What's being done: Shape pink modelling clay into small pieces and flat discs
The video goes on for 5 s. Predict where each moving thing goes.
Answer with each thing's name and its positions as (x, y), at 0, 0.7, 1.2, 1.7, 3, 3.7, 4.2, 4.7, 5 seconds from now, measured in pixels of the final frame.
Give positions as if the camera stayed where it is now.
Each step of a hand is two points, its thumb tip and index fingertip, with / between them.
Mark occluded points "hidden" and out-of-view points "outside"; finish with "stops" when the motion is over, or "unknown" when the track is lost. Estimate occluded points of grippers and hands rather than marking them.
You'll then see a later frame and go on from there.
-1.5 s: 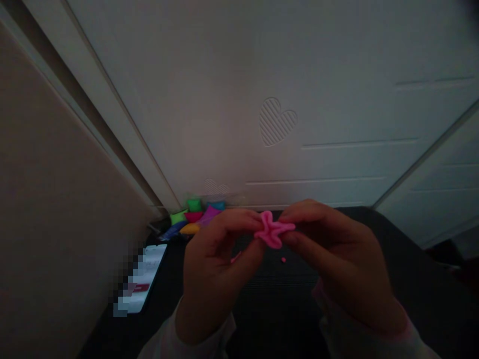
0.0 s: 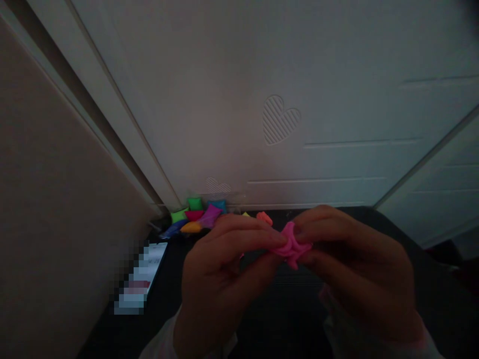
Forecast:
larger lump of pink clay: (290, 246) (297, 257) (289, 247) (278, 230) (296, 254) (296, 255) (294, 244) (300, 248) (279, 236)
left hand: (277, 257)/(291, 245) (283, 266)/(285, 257) (280, 254)/(280, 247) (273, 250)/(269, 229) (281, 270)/(287, 254) (280, 266)/(290, 252) (278, 257)/(282, 233) (285, 259)/(288, 249) (269, 248)/(272, 227)
right hand: (297, 255)/(295, 245) (305, 263)/(306, 253) (295, 256)/(295, 247) (297, 249)/(288, 234) unknown

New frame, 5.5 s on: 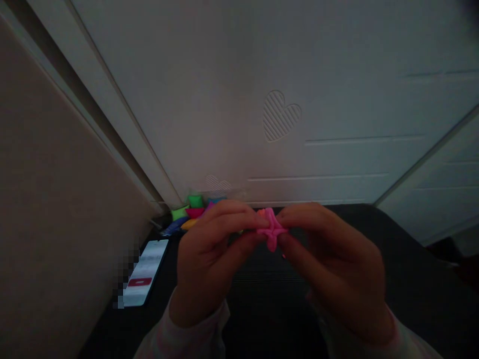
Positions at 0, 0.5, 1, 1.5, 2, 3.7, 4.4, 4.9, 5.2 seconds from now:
larger lump of pink clay: (272, 229) (284, 221) (272, 208) (252, 207) (263, 211) (266, 213) (267, 225) (283, 220) (271, 218)
left hand: (262, 235)/(270, 225) (260, 227)/(264, 208) (258, 210)/(262, 200) (247, 203)/(252, 197) (258, 208)/(268, 199) (263, 227)/(267, 212) (270, 232)/(281, 256) (268, 226)/(301, 235) (271, 223)/(282, 213)
right hand: (281, 242)/(275, 225) (290, 226)/(292, 217) (275, 222)/(277, 209) (272, 218)/(269, 204) (273, 219)/(266, 214) (268, 235)/(259, 204) (278, 238)/(263, 216) (286, 227)/(292, 224) (277, 228)/(274, 214)

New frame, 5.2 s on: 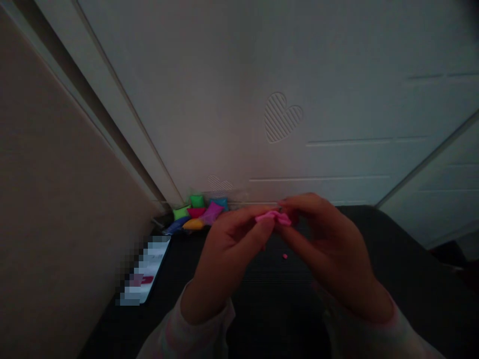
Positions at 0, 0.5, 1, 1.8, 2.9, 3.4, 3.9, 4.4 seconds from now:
larger lump of pink clay: (273, 217) (266, 213) (260, 222) (258, 216) (245, 235) (250, 223) (257, 234) (266, 234)
small piece of pink clay: hidden hidden hidden hidden (331, 230) (272, 227) (293, 231) (354, 191)
left hand: (273, 222)/(284, 213) (269, 218)/(276, 201) (268, 224)/(265, 241) (267, 222)/(277, 227) (251, 229)/(242, 229) (267, 225)/(261, 218) (279, 242)/(271, 237) (276, 242)/(276, 239)
right hand: (279, 227)/(276, 214) (275, 225)/(270, 214) (265, 242)/(260, 218) (274, 228)/(266, 219) (333, 218)/(342, 233) (280, 235)/(259, 215) (284, 240)/(281, 238) (350, 189)/(357, 179)

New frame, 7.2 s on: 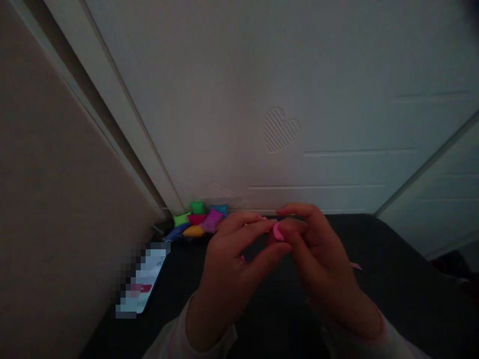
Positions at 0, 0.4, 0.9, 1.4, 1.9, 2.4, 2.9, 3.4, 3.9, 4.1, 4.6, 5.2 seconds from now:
small piece of pink clay: (278, 232) (281, 236) (262, 239) (259, 238) (278, 238) (275, 233) (271, 231) (269, 233) (280, 228) (280, 229) (275, 236) (283, 224)
left hand: (281, 245)/(280, 229) (283, 245)/(289, 233) (268, 240)/(270, 249) (245, 228)/(261, 248) (259, 238)/(286, 236) (274, 245)/(286, 228) (269, 238)/(277, 237) (265, 239)/(271, 250) (265, 238)/(278, 249) (279, 243)/(281, 242) (268, 240)/(276, 237) (257, 235)/(265, 237)
right hand: (282, 230)/(278, 213) (287, 230)/(276, 210) (285, 234)/(272, 212) (263, 263)/(255, 226) (272, 247)/(270, 237) (278, 241)/(276, 244) (290, 234)/(273, 216) (272, 252)/(263, 224) (277, 238)/(276, 241) (286, 230)/(281, 244) (279, 235)/(269, 234) (296, 224)/(294, 224)

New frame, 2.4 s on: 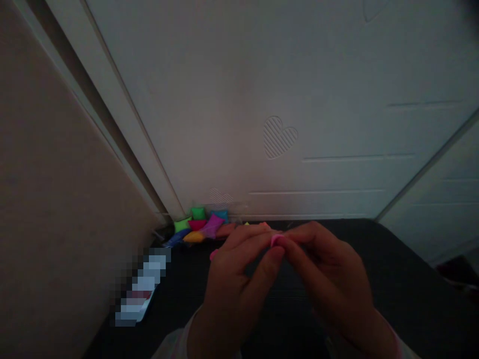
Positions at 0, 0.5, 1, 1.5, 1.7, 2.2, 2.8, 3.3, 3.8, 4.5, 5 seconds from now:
small piece of pink clay: (277, 240) (273, 238) (271, 240) (282, 235) (281, 236) (277, 243) (284, 231) (283, 236) (274, 238) (272, 240) (278, 240)
left hand: (276, 253)/(288, 235) (271, 245)/(279, 245) (267, 246)/(273, 257) (268, 246)/(280, 256) (281, 250)/(283, 249) (270, 247)/(278, 244) (259, 243)/(267, 245) (278, 253)/(276, 228) (259, 245)/(264, 233) (267, 243)/(269, 232) (272, 250)/(276, 246)
right hand: (280, 248)/(278, 251) (291, 241)/(275, 223) (275, 260)/(265, 231) (279, 245)/(278, 248) (288, 237)/(283, 251) (281, 243)/(272, 241) (297, 231)/(295, 231) (286, 241)/(285, 238) (278, 252)/(277, 240) (285, 250)/(278, 236) (285, 246)/(274, 239)

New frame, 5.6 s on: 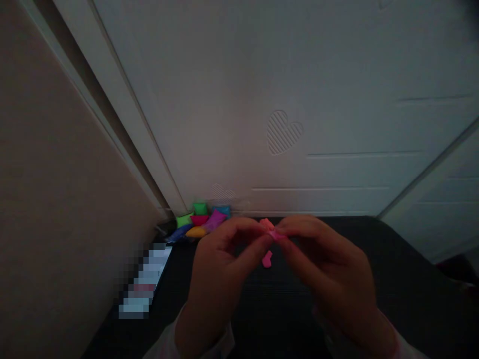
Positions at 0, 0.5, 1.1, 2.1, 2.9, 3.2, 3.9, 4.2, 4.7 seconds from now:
small piece of pink clay: (275, 235) (279, 234) (283, 240) (288, 240) (285, 239) (287, 239) (267, 234) (276, 239) (271, 236)
left hand: (271, 240)/(270, 231) (271, 243)/(273, 230) (272, 254)/(283, 233) (278, 255)/(285, 233) (278, 249)/(285, 242) (276, 250)/(281, 242) (272, 243)/(267, 224) (280, 246)/(266, 224) (274, 239)/(267, 221)
right hand: (280, 248)/(275, 238) (284, 250)/(283, 236) (278, 252)/(287, 249) (287, 248)/(290, 235) (290, 253)/(297, 247) (292, 249)/(290, 244) (291, 252)/(281, 235) (280, 252)/(273, 225) (281, 251)/(270, 235)

